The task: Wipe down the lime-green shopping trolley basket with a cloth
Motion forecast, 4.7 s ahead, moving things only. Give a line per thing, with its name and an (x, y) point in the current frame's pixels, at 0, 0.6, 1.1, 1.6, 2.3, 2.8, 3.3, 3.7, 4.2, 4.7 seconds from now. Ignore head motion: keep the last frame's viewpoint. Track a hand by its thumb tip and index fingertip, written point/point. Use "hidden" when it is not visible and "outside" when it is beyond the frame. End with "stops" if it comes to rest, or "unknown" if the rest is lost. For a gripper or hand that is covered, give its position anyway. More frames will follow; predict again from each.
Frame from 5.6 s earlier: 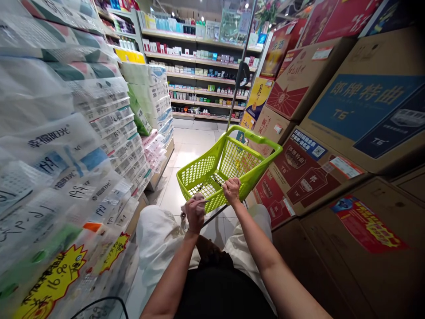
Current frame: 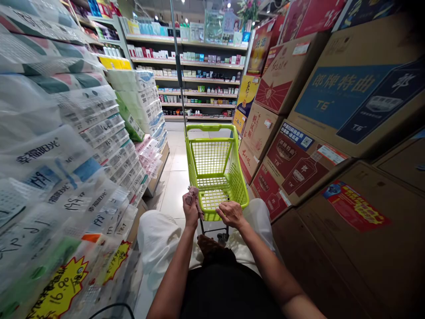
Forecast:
lime-green shopping trolley: (214, 172) (211, 175) (208, 175) (206, 172) (196, 164) (198, 171) (199, 173) (199, 173) (198, 172) (194, 171)
pinkish-grey cloth: (193, 195) (191, 207) (186, 202) (183, 194) (178, 184) (179, 189) (185, 203) (185, 203) (188, 184) (195, 194)
right hand: (216, 209)/(222, 213) (218, 212)/(223, 217) (220, 213)/(224, 218) (222, 203)/(224, 209) (214, 198)/(217, 204) (214, 199)/(217, 205) (215, 198)/(219, 203) (215, 199)/(218, 205) (214, 197)/(216, 202) (209, 195)/(212, 200)

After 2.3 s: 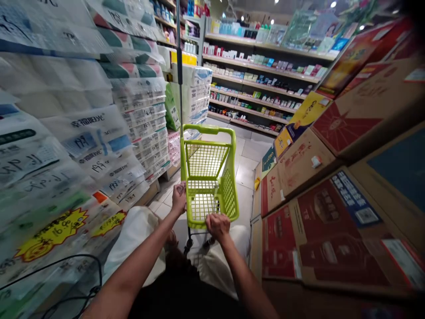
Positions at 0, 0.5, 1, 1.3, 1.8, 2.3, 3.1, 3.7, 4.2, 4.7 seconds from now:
lime-green shopping trolley: (208, 177) (206, 185) (207, 188) (206, 188) (206, 186) (202, 183) (194, 187) (192, 184) (195, 187) (197, 184)
pinkish-grey cloth: (182, 189) (181, 193) (180, 210) (179, 211) (190, 194) (192, 207) (185, 211) (186, 216) (186, 213) (189, 208)
left hand: (185, 191)/(181, 194) (185, 194)/(182, 193) (184, 211)/(181, 210) (182, 211)/(179, 213) (190, 200)/(192, 194) (190, 207)/(193, 203) (185, 210)/(185, 205) (186, 219)/(186, 214) (183, 215)/(183, 209) (188, 210)/(189, 206)
right hand: (208, 222)/(209, 229) (208, 223)/(210, 230) (211, 222)/(212, 229) (209, 223)/(211, 230) (209, 219)/(210, 226) (206, 216)/(207, 222) (207, 220)/(209, 226) (207, 218)/(210, 223) (204, 215)/(208, 220) (206, 214)/(209, 220)

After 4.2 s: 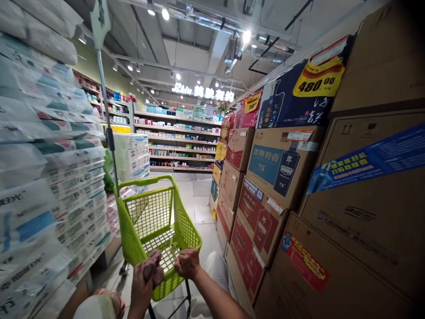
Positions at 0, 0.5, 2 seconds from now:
left hand: (151, 269)/(150, 264) (156, 261)/(157, 256) (156, 274)/(160, 265)

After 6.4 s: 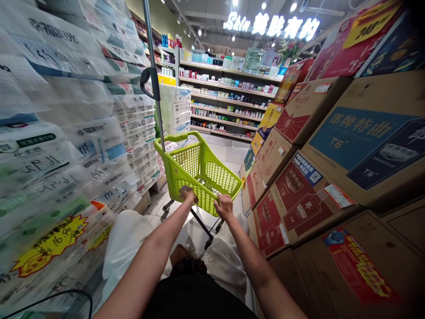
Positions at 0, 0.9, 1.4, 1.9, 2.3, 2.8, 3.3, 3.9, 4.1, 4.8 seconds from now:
lime-green shopping trolley: (197, 174) (191, 178) (190, 178) (189, 178) (190, 177) (191, 178) (193, 177) (192, 176) (190, 176) (188, 177)
pinkish-grey cloth: hidden hidden (184, 184) (171, 170) (201, 187) (206, 190) (231, 203) (206, 197) (197, 198) (191, 207)
right hand: (216, 201)/(217, 204) (222, 204)/(224, 208) (223, 203)/(224, 208) (225, 201)/(219, 203) (237, 200)/(228, 200) (241, 201)/(233, 199) (254, 199)/(244, 193) (235, 201)/(228, 203) (229, 203)/(222, 204) (223, 200)/(218, 194)

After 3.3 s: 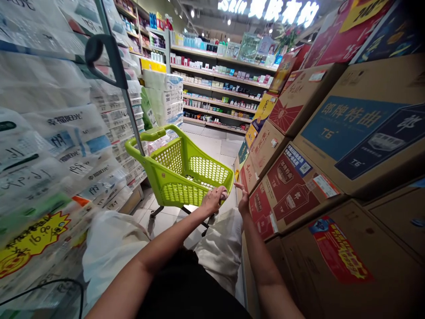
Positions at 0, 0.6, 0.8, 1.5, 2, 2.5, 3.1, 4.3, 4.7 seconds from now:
pinkish-grey cloth: (221, 196) (196, 191) (187, 191) (180, 201) (210, 198) (204, 201) (192, 209) (177, 189) (188, 188)
left hand: (216, 201)/(224, 192) (188, 196)/(198, 192) (181, 196)/(190, 191) (185, 207)/(191, 195) (210, 198)/(217, 193) (206, 201)/(213, 197) (191, 213)/(198, 205) (176, 196)/(184, 191) (181, 194)/(190, 186)
right hand: (243, 191)/(234, 185) (224, 194)/(218, 195) (218, 196)/(212, 197) (213, 193)/(208, 187) (233, 187)/(227, 182) (229, 188)/(222, 184) (207, 195)/(198, 198) (208, 198)/(202, 208) (209, 196)/(205, 202)

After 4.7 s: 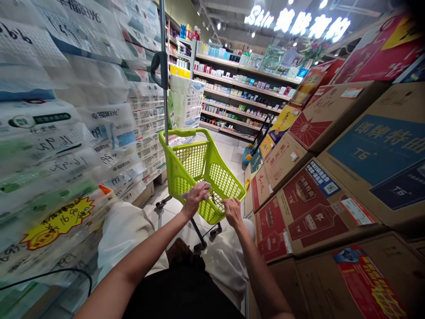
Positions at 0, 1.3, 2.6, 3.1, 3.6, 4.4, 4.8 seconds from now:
lime-green shopping trolley: (201, 175) (200, 174) (200, 176) (207, 177) (213, 181) (219, 179) (220, 182)
pinkish-grey cloth: (203, 190) (188, 190) (165, 181) (162, 177) (159, 172) (191, 171) (197, 182)
left hand: (195, 194)/(205, 188) (193, 192)/(186, 181) (171, 189)/(163, 179) unknown
right hand: (223, 202)/(217, 207) (223, 203)/(218, 206) (223, 194)/(222, 199) (207, 184)/(204, 185) (222, 185)/(219, 192) (218, 181)/(213, 188) (217, 184)/(213, 191)

